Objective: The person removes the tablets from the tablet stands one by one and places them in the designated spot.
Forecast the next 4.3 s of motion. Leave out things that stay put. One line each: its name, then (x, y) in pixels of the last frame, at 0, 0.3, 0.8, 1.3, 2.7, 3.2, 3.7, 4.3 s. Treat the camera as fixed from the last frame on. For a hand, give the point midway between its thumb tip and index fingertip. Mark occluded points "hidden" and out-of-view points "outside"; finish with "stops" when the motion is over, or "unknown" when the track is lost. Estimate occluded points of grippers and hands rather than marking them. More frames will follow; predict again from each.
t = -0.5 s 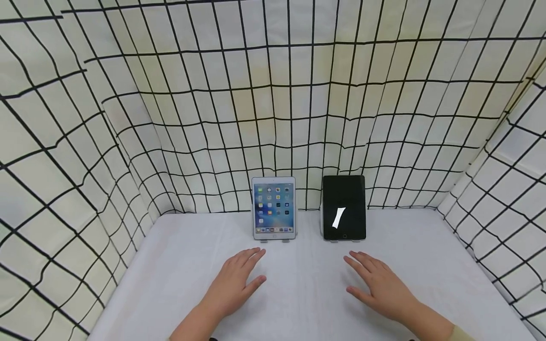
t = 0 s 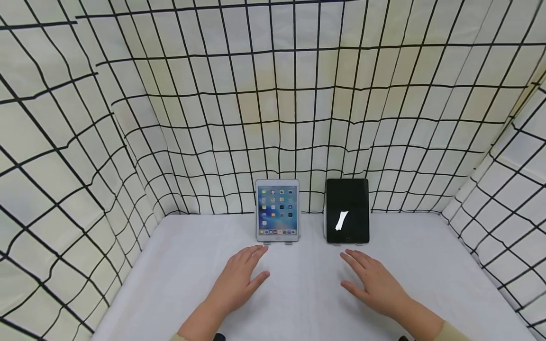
left hand: (259, 258) (256, 253) (252, 247) (250, 240) (245, 218) (245, 213) (243, 210) (246, 205)
right hand: (330, 267) (325, 261) (320, 253) (317, 243) (299, 219) (295, 212) (292, 207) (288, 205)

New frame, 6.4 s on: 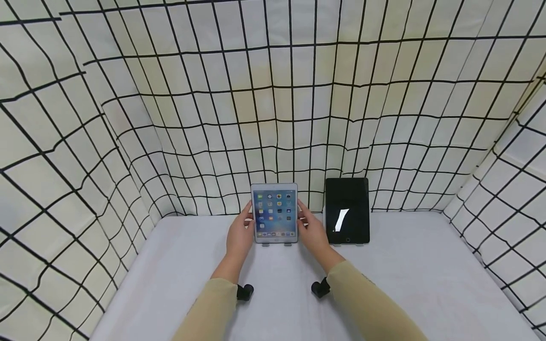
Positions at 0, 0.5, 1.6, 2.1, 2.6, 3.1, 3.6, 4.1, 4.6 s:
white tablet with app icons: (275, 213) (272, 213) (277, 221) (278, 228) (278, 237) (278, 248) (276, 260) (275, 272) (271, 284)
left hand: (242, 210) (240, 209) (243, 217) (244, 223) (243, 231) (242, 242) (241, 254) (239, 265) (236, 275)
right hand: (287, 209) (285, 207) (291, 214) (292, 219) (292, 227) (290, 238) (288, 250) (287, 261) (285, 272)

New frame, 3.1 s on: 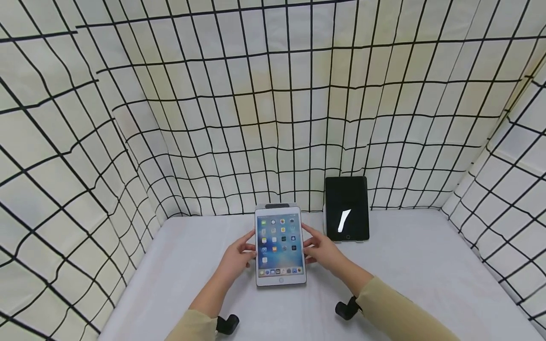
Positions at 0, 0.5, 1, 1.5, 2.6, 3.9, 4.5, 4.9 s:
white tablet with app icons: (280, 245) (278, 257) (277, 269) (273, 279) stops
left hand: (245, 240) (244, 251) (243, 262) (240, 271) stops
right hand: (291, 235) (290, 247) (289, 258) (287, 268) (286, 272) (284, 274) (284, 274) (287, 271)

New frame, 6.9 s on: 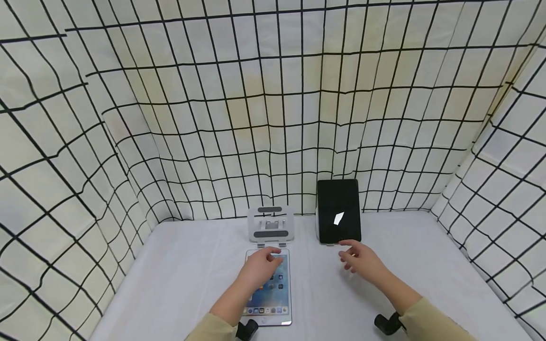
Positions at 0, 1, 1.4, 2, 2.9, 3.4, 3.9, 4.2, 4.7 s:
left hand: (272, 254) (288, 240) (292, 233) (297, 223) (305, 209) (309, 204) stops
right hand: (328, 248) (354, 233) (358, 225) (357, 215) (351, 204) (349, 201) (347, 202) (348, 203) (351, 205)

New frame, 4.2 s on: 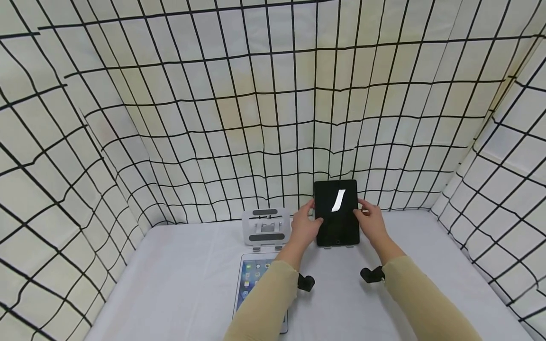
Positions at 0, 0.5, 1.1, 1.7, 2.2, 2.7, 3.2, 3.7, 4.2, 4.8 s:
black tablet: (336, 213) (337, 214) (337, 213) (338, 213) (339, 216) (342, 221) (344, 228) (345, 241) (349, 257) (351, 274)
left hand: (307, 207) (306, 208) (304, 208) (305, 208) (306, 211) (308, 215) (308, 222) (309, 235) (312, 249) (312, 264)
right hand: (346, 203) (348, 206) (349, 207) (349, 207) (352, 209) (355, 214) (356, 220) (357, 231) (358, 246) (361, 262)

